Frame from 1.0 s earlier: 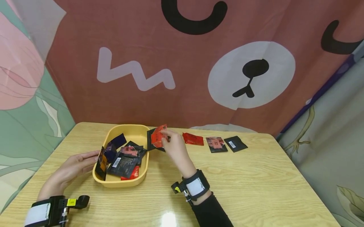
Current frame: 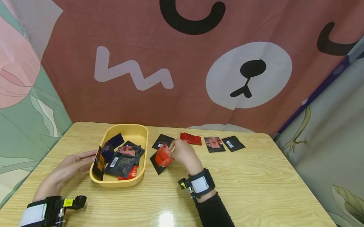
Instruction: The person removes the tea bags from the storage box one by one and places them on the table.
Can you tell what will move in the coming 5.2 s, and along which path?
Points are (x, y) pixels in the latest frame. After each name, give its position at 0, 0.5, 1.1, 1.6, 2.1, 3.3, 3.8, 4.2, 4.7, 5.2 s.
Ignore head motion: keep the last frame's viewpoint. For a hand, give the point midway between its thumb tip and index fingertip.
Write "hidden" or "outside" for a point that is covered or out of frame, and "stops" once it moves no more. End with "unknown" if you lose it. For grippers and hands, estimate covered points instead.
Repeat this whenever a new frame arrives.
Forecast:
black tea bag with barcode: (120, 165) (120, 165) (120, 165) (120, 165) (120, 165) (118, 165) (117, 165) (118, 165) (119, 162) (126, 155)
right hand: (170, 154) (177, 160) (174, 152) (158, 142) (129, 151) (120, 169) (119, 168) (120, 168) (122, 164) (128, 158)

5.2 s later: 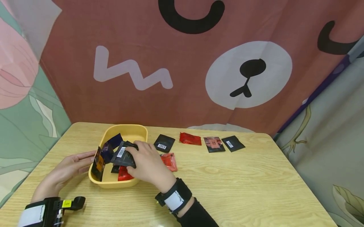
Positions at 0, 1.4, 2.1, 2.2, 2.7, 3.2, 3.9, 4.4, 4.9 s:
black tea bag with barcode: (125, 155) (180, 148) (188, 157) stops
right hand: (127, 158) (182, 150) (190, 157) (191, 159) (191, 160) (191, 158) (185, 150) (178, 147) (170, 141)

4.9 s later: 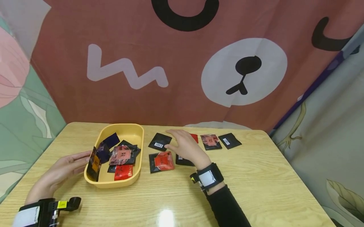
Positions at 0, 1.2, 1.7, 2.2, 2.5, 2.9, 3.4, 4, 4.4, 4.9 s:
pink patterned tea bag: (122, 155) (119, 156) (117, 156) (115, 157) (115, 158) (116, 154) (126, 158) (139, 162) (150, 162) (168, 166)
right hand: (166, 140) (121, 156) (120, 160) (118, 164) (117, 162) (115, 158) (127, 161) (138, 165) (149, 166) (168, 170)

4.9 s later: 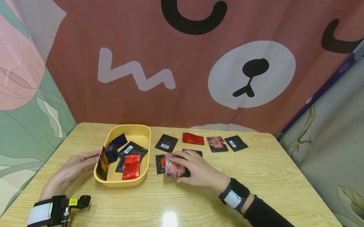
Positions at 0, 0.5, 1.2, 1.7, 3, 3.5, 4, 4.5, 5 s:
pink patterned tea bag: (176, 166) (193, 169) (214, 165) (218, 165) stops
right hand: (175, 171) (191, 172) (212, 166) (216, 165) (202, 165) (171, 162) (142, 160) (128, 162) (128, 167)

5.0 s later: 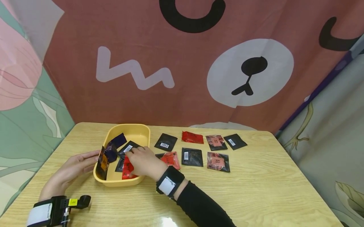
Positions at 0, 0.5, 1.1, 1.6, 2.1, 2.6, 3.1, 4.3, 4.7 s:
red tea bag: (129, 168) (128, 168) (124, 170) (126, 170) (130, 161) (150, 156) (174, 156) (231, 152) (243, 153)
right hand: (128, 166) (127, 165) (121, 164) (125, 167) (133, 154) (156, 150) (182, 151) (238, 148) (253, 149)

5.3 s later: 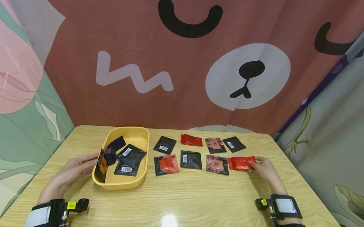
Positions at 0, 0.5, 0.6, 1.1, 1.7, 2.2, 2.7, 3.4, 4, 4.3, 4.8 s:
right hand: (254, 160) (257, 161) (258, 161) (258, 158) (235, 155) (212, 149) (192, 151) (168, 154) (149, 156) (138, 158) (110, 165)

